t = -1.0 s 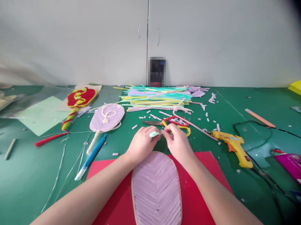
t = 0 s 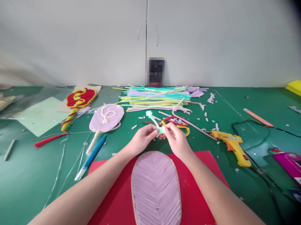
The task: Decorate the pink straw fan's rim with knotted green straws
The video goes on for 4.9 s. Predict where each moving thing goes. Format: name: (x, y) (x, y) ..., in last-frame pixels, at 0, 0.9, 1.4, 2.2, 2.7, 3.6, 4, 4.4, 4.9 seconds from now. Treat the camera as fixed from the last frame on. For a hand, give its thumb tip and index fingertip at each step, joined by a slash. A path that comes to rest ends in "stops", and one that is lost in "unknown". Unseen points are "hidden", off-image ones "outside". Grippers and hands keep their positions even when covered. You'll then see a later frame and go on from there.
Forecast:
knotted mint-green straw: (155, 122) (159, 119) (154, 123) (152, 119) (150, 122) (151, 121) (152, 121) (150, 121) (159, 133)
left hand: (162, 132)/(161, 134) (160, 132)/(159, 138) (163, 134)/(160, 136) (159, 129)/(155, 133) (155, 126)/(156, 131) (154, 127)/(158, 126) (157, 131)/(159, 128) (156, 130)/(157, 129) (157, 133)/(157, 134)

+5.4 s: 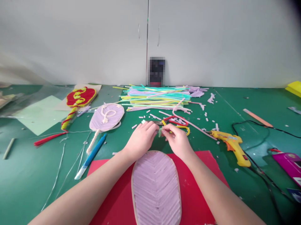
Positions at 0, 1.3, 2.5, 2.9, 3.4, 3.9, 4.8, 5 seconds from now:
knotted mint-green straw: (160, 132) (152, 122) (154, 120) stops

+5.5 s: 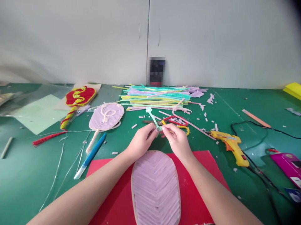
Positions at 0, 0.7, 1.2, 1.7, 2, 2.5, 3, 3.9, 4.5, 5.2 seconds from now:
knotted mint-green straw: (154, 119) (160, 122) (160, 123) (162, 122) (163, 124) (160, 121) (164, 123) (165, 121) (165, 121) (172, 124)
left hand: (159, 131)/(155, 137) (161, 133)/(159, 138) (161, 133)/(159, 138) (162, 135)/(160, 139) (162, 134)/(160, 139) (161, 133)/(159, 138) (161, 133)/(159, 138) (161, 132)/(159, 138) (161, 133)/(160, 137) (158, 128)/(158, 128)
right hand: (162, 128)/(161, 131) (163, 131)/(164, 137) (163, 130)/(165, 136) (162, 127)/(163, 131) (163, 128)/(164, 130) (161, 129)/(162, 131) (161, 129)/(163, 129) (161, 130)/(163, 128) (162, 128)/(163, 127) (166, 124)/(164, 124)

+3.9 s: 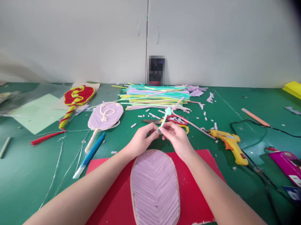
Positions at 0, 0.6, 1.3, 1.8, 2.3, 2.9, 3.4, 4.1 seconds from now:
knotted mint-green straw: (164, 120) (164, 120) (171, 123) (169, 122) (168, 122) (170, 123) (164, 123) (164, 122)
left hand: (160, 131)/(158, 137) (160, 132)/(159, 136) (158, 128)/(158, 127) (158, 128)/(157, 126) (159, 128)/(157, 125) (154, 124)/(154, 120) (156, 124)/(153, 127) (152, 121)/(155, 127)
right hand: (160, 129)/(162, 128) (161, 127)/(162, 126) (165, 123)/(163, 123) (164, 124)/(163, 123) (164, 125)/(163, 125) (166, 123)/(164, 123) (163, 125)/(163, 120) (176, 117)/(168, 119)

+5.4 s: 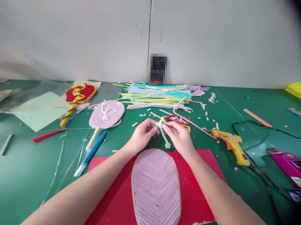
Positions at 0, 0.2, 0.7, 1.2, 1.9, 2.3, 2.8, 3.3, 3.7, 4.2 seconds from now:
knotted mint-green straw: (163, 134) (163, 134) (164, 134) (163, 136) (164, 135) (163, 136) (163, 138) (171, 144) (168, 139) (168, 138)
left hand: (161, 127)/(159, 128) (160, 129)/(159, 128) (161, 128)/(160, 128) (162, 130)/(159, 130) (160, 127)/(159, 128) (162, 129)/(160, 133) (160, 130)/(158, 133) (161, 140)/(157, 143) (158, 137)/(157, 140) (160, 133)/(159, 139)
right hand: (163, 126)/(162, 127) (162, 128)/(162, 127) (163, 128)/(163, 128) (162, 129)/(161, 130) (165, 127)/(163, 129) (163, 128)/(163, 132) (162, 129)/(160, 131) (165, 136)/(165, 140) (167, 134)/(165, 138) (167, 130)/(164, 135)

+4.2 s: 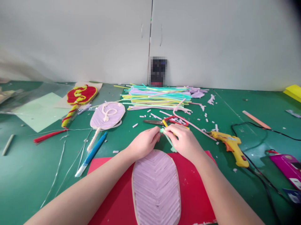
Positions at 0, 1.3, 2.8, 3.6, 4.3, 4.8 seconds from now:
left hand: (161, 134)/(159, 140) (161, 131)/(161, 137) (162, 130)/(161, 138) (160, 128)/(160, 136) stops

